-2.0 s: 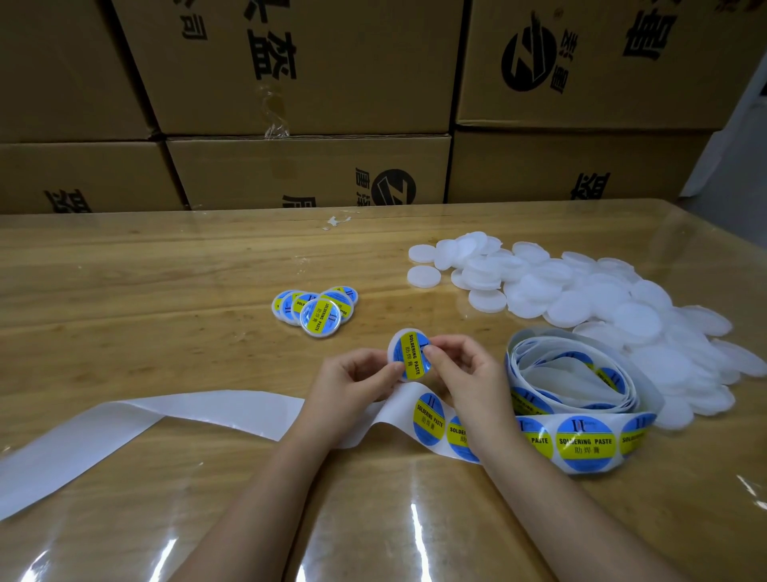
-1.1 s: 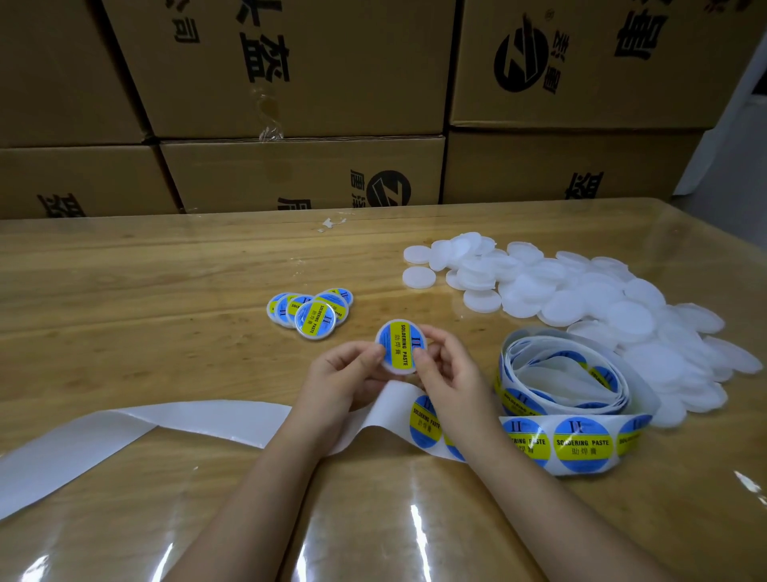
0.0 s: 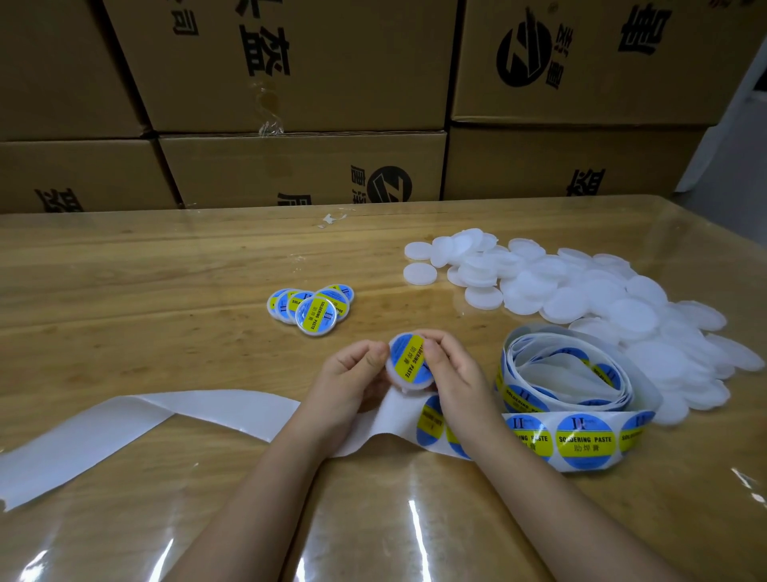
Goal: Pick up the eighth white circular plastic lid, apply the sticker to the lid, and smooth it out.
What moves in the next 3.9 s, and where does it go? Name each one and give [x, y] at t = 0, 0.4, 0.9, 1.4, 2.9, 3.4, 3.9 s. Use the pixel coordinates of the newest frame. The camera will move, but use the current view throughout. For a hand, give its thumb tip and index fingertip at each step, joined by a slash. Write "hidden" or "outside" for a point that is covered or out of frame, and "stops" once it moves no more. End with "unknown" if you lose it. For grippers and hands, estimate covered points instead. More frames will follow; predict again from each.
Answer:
white plastic lid with blue and yellow sticker: [410, 361] [407, 351] [406, 348] [403, 358] [407, 360] [402, 352] [396, 350]
left hand: [388, 348]/[404, 362] [392, 347]/[402, 349] [394, 351]/[410, 338] [388, 349]/[412, 336] [405, 349]/[406, 327] [403, 362]/[385, 322] [384, 344]/[391, 330]
right hand: [420, 342]/[404, 344] [405, 353]/[406, 328] [409, 359]/[405, 320] [418, 345]/[410, 342] [418, 342]/[421, 348] [411, 347]/[410, 330] [413, 351]/[410, 338]

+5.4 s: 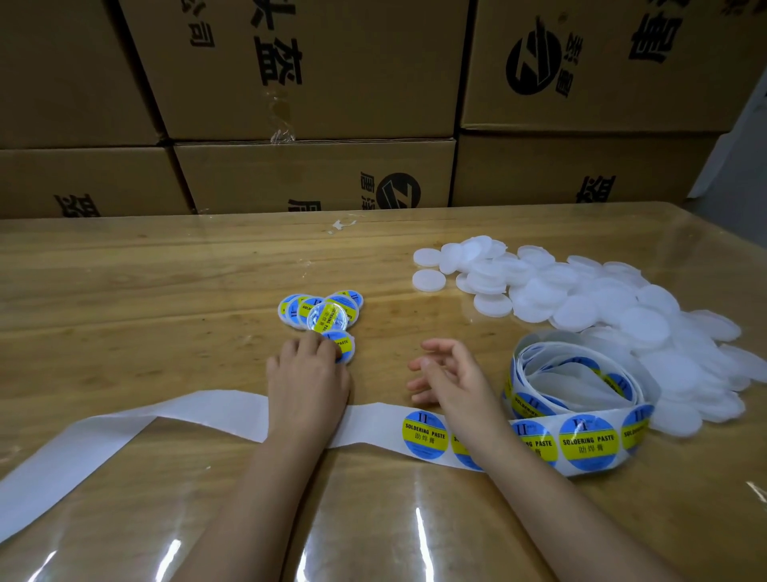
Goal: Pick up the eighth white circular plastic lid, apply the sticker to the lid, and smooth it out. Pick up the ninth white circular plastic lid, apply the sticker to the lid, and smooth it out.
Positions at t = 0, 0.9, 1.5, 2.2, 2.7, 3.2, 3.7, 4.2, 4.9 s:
white plastic lid with blue and yellow sticker: [337, 347] [341, 324] stops
white circular plastic lid: [429, 281] [429, 281] [429, 281] [429, 281] [432, 277] [418, 343] [402, 371] [416, 361] [419, 378]
round blue and yellow sticker: [424, 434] [424, 434] [430, 459] [418, 469] stops
left hand: [331, 373]/[328, 367] [353, 357]/[349, 343] [425, 445]/[431, 426] [409, 397]/[399, 414] [443, 304]/[438, 279] [416, 352]/[419, 345] [399, 385]/[396, 376] [405, 382]/[397, 388] [417, 380]/[393, 394]
right hand: [422, 358]/[419, 346] [420, 360]/[414, 351] [441, 356]/[430, 352] [415, 382]/[402, 378] [415, 380]/[409, 381] [407, 407]/[402, 417] [407, 399]/[400, 407] [417, 378]/[409, 383] [448, 341]/[449, 339]

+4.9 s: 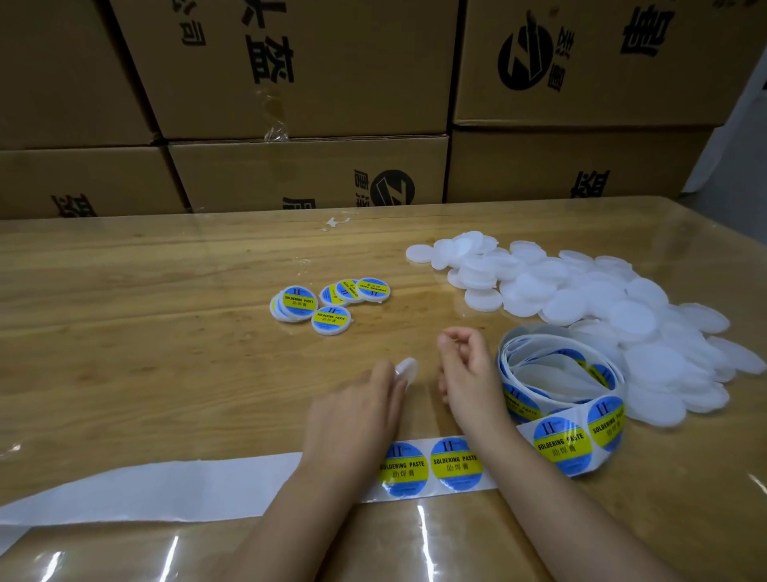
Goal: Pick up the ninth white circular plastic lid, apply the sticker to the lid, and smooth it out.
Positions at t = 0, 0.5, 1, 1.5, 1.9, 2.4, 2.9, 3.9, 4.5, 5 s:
white circular plastic lid: [404, 371] [399, 353] [361, 355] [380, 348] [383, 350] [363, 350] [395, 345] [397, 347] stops
round blue and yellow sticker: [404, 469] [404, 469] [385, 420] [364, 419] [364, 417] [409, 342] [407, 340] [401, 346] stops
left hand: [403, 373]/[380, 388] [397, 361]/[376, 376] [357, 346]/[355, 363] [378, 343]/[381, 367] [386, 345]/[377, 376] [356, 354]/[349, 382] [391, 351]/[405, 355] [395, 356]/[405, 357] [395, 358]/[404, 369] [400, 360]/[401, 372]
right hand: [436, 335]/[436, 333] [409, 358]/[420, 375] [392, 390]/[380, 377] [373, 407]/[365, 381] [369, 401]/[349, 384] [425, 339]/[420, 323] [425, 341]/[419, 328] [418, 347]/[413, 337] [415, 347]/[413, 338] [416, 344]/[428, 334]

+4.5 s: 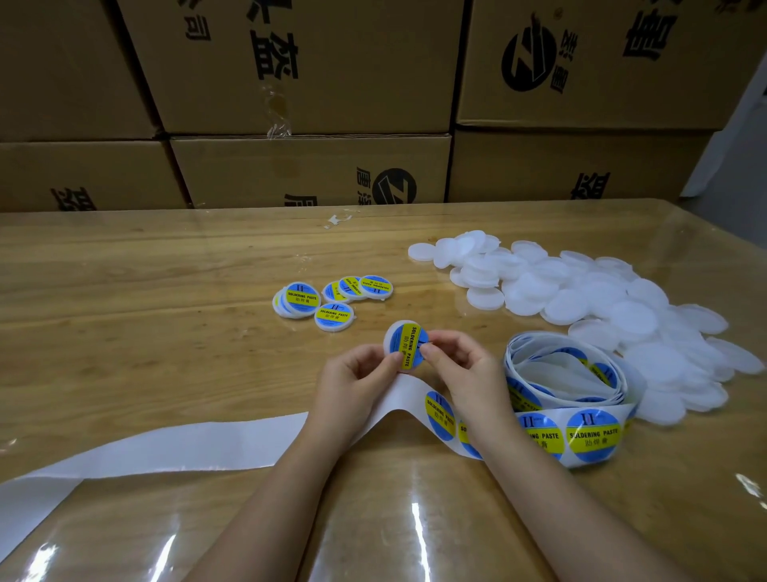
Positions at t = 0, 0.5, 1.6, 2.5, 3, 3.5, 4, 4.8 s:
white circular plastic lid: [405, 346] [408, 344] [415, 361] [412, 352] [397, 351] [413, 376] [401, 355] [397, 346]
round blue and yellow sticker: [409, 346] [411, 344] [416, 360] [413, 352] [397, 350] [415, 375] [402, 354] [397, 345]
left hand: [400, 355]/[408, 365] [404, 357]/[406, 368] [399, 352]/[408, 376] [392, 345]/[405, 368] [372, 331]/[397, 343] [395, 345]/[416, 368] [381, 338]/[399, 357] [372, 332]/[399, 338]
right hand: [419, 344]/[418, 335] [420, 341]/[432, 331] [422, 338]/[428, 318] [391, 362]/[410, 323] [417, 344]/[429, 316] [411, 347]/[422, 318] [396, 360]/[413, 320] [406, 353]/[415, 320]

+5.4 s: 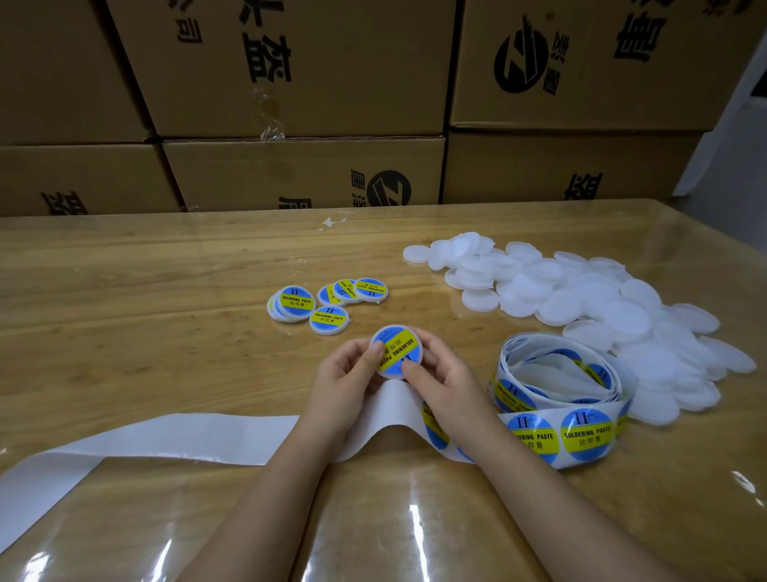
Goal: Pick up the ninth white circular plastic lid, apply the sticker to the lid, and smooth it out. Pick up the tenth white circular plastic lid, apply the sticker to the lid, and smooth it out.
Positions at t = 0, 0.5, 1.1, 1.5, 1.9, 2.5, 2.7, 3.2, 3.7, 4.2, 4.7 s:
white circular plastic lid: [395, 352] [399, 370] [387, 352] [394, 341] [326, 329] [330, 317] stops
white circular plastic lid: [481, 300] [481, 300] [481, 300] [481, 300] [481, 300] [481, 300] [481, 300] [481, 300] [450, 318] [396, 359] [382, 360]
round blue and yellow sticker: [395, 350] [399, 370] [387, 352] [394, 341] [327, 328] [330, 315] stops
left hand: [385, 345]/[398, 348] [388, 349]/[409, 341] [370, 338]/[371, 335] [379, 348]/[379, 323] [318, 340]/[311, 326] [352, 354]/[345, 335] [353, 354]/[347, 336] [464, 310]/[474, 291] [442, 329]/[440, 333] [403, 352]/[371, 343] [391, 351]/[377, 339]
right hand: [402, 360]/[393, 333] [404, 348]/[413, 373] [394, 369]/[391, 347] [414, 345]/[405, 346] [411, 354]/[403, 347] [408, 355]/[400, 350] [407, 355]/[400, 353] [446, 343]/[449, 363] [435, 343]/[433, 366] stops

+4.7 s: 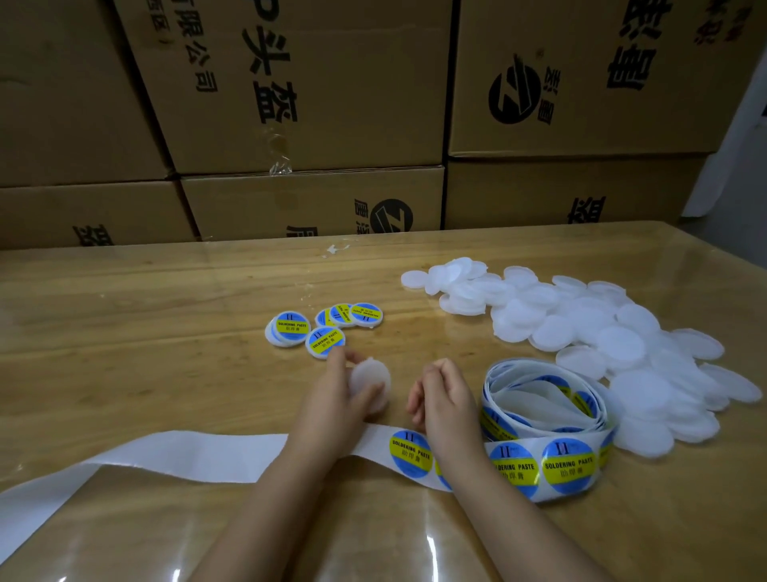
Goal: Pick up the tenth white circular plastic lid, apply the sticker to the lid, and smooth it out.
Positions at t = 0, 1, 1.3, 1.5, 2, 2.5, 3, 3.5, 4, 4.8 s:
white circular plastic lid: [369, 385] [357, 383] [355, 381] [358, 382] [362, 371] [366, 371] [363, 383] [376, 364] [383, 372] [388, 376]
roll of stickers with backing strip: [549, 422] [539, 413] [535, 412] [533, 413] [526, 414] [525, 415] [534, 422] stops
round blue and yellow sticker: [410, 454] [363, 435] [357, 437] [354, 437] [345, 432] [344, 437] [380, 393] [394, 364] [388, 375] [390, 376]
left hand: [378, 377]/[364, 365] [356, 382]/[339, 396] [351, 367]/[348, 383] [352, 366]/[354, 390] [351, 356]/[367, 383] [357, 360]/[362, 390] [354, 372]/[356, 401] [372, 383]/[386, 384] [378, 388]/[388, 390] [385, 395]/[391, 400]
right hand: [424, 367]/[419, 391] [381, 422]/[361, 400] [378, 416]/[351, 399] [367, 417]/[350, 402] [364, 406]/[354, 396] [356, 410]/[338, 395] [396, 373]/[389, 374] [417, 362]/[412, 357] [408, 370]/[405, 364] [412, 370]/[406, 364]

